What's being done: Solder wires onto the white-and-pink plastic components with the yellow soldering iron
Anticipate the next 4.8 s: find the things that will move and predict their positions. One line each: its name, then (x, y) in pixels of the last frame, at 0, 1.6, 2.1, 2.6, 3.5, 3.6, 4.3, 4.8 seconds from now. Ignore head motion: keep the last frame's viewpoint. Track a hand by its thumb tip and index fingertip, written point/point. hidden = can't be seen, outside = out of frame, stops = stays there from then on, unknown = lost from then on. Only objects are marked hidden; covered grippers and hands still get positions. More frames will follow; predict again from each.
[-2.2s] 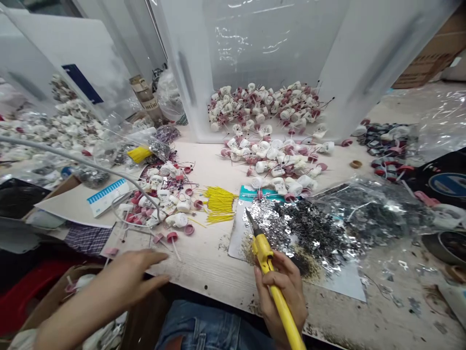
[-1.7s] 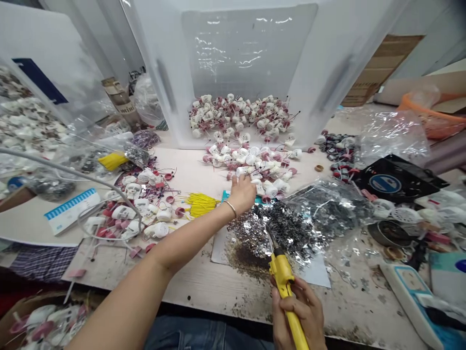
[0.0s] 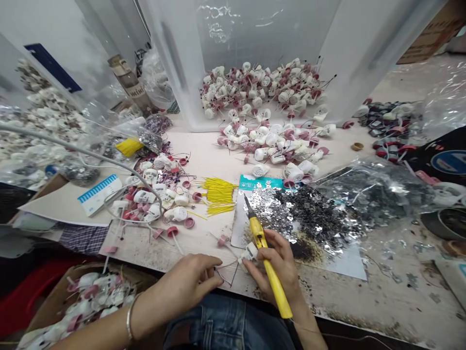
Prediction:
yellow soldering iron: (267, 258) hidden hidden (296, 289) (295, 288) (299, 294) (283, 283) (273, 276)
white-and-pink plastic component: (248, 254) (258, 251) (258, 249) (258, 251) (252, 261) (255, 262) (254, 262) (251, 259)
left hand: (224, 285)/(225, 276) (244, 259)/(247, 264) (246, 258)/(248, 265) (249, 260)/(250, 257) (246, 238)/(247, 242) (250, 237)/(249, 241) (253, 238)/(250, 243) (249, 236)/(247, 241)

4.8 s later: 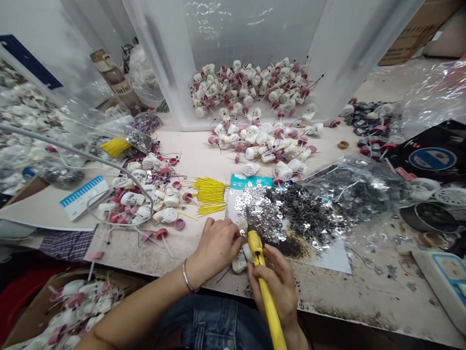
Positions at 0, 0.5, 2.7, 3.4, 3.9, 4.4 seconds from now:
yellow soldering iron: (262, 274) (288, 223) (327, 322) (319, 315) (304, 302) (290, 290)
white-and-pink plastic component: (242, 259) (234, 266) stops
short yellow wire: hidden (214, 206) hidden hidden hidden (262, 240)
left hand: (239, 236)/(238, 240) (221, 213)/(221, 215) (277, 242)/(270, 247) (276, 241)/(271, 246) (270, 245)/(267, 246) (268, 243)/(269, 244)
right hand: (255, 268)/(252, 273) (285, 226)/(277, 217) (330, 337)/(333, 327) (325, 333)/(328, 319) unknown

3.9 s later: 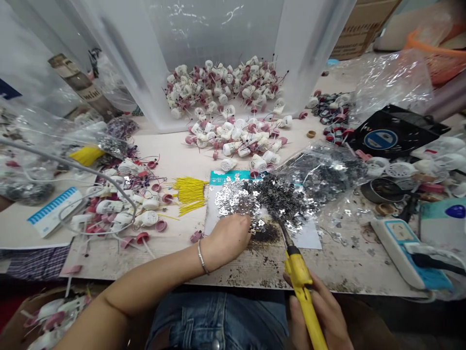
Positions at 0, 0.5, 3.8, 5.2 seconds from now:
yellow soldering iron: (275, 280) (263, 272) (249, 275) (258, 262)
white-and-pink plastic component: (219, 260) (219, 260) (230, 251) hidden
short yellow wire: hidden (234, 229) (215, 255) hidden
left hand: (248, 234)/(246, 236) (239, 231)/(241, 231) (216, 260)/(221, 265) (232, 167)/(228, 161)

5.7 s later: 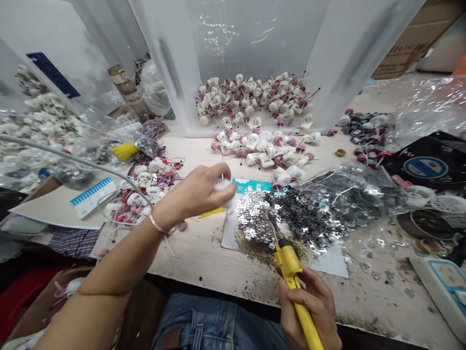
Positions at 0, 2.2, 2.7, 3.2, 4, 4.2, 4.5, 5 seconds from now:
yellow soldering iron: (294, 285) hidden hidden (291, 286) (313, 303) (319, 308) stops
white-and-pink plastic component: (223, 187) (255, 253) (256, 253) (255, 256) (272, 277) stops
left hand: (234, 189)/(230, 190) (245, 261)/(247, 266) (247, 259)/(248, 265) (245, 251)/(242, 243) (270, 245)/(267, 252) (268, 245)/(265, 252) (269, 239)/(266, 248) (269, 241)/(265, 250)

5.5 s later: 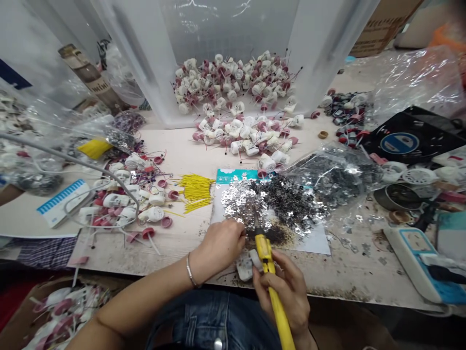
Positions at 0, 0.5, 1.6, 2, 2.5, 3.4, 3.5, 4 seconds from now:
yellow soldering iron: (269, 277) (280, 230) (301, 275) hidden hidden (276, 267) (282, 271) (274, 263)
white-and-pink plastic component: (248, 263) (237, 268) (237, 268) (237, 268) (237, 268) (237, 268) (237, 268) (244, 251)
short yellow wire: hidden hidden (258, 234) (249, 241) (249, 238) (254, 247) (247, 238) (229, 259)
left hand: (240, 235)/(240, 242) (223, 235)/(223, 235) (254, 239)/(252, 243) (243, 239)/(243, 244) (243, 237)/(243, 245) (255, 252)/(258, 255) (251, 239)/(254, 242) (218, 268)/(228, 267)
right hand: (259, 270)/(259, 277) (282, 233)/(268, 227) (291, 280)/(304, 273) unknown

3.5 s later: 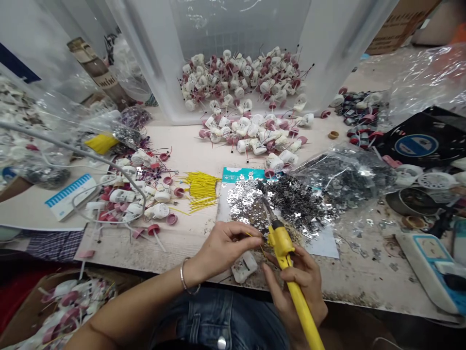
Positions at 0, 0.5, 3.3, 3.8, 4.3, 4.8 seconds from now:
yellow soldering iron: (290, 273) (282, 264) hidden hidden (280, 282) (268, 272)
white-and-pink plastic component: (244, 267) (251, 252) (242, 243) (243, 244) (242, 246) (238, 255)
short yellow wire: (255, 238) (236, 259) hidden hidden hidden (228, 266)
left hand: (259, 239)/(261, 242) (224, 267)/(235, 267) (232, 250)/(235, 259) (230, 250)/(233, 260) (229, 250)/(233, 260) (237, 273)/(242, 243)
right hand: (268, 264)/(277, 279) (261, 254)/(268, 264) unknown

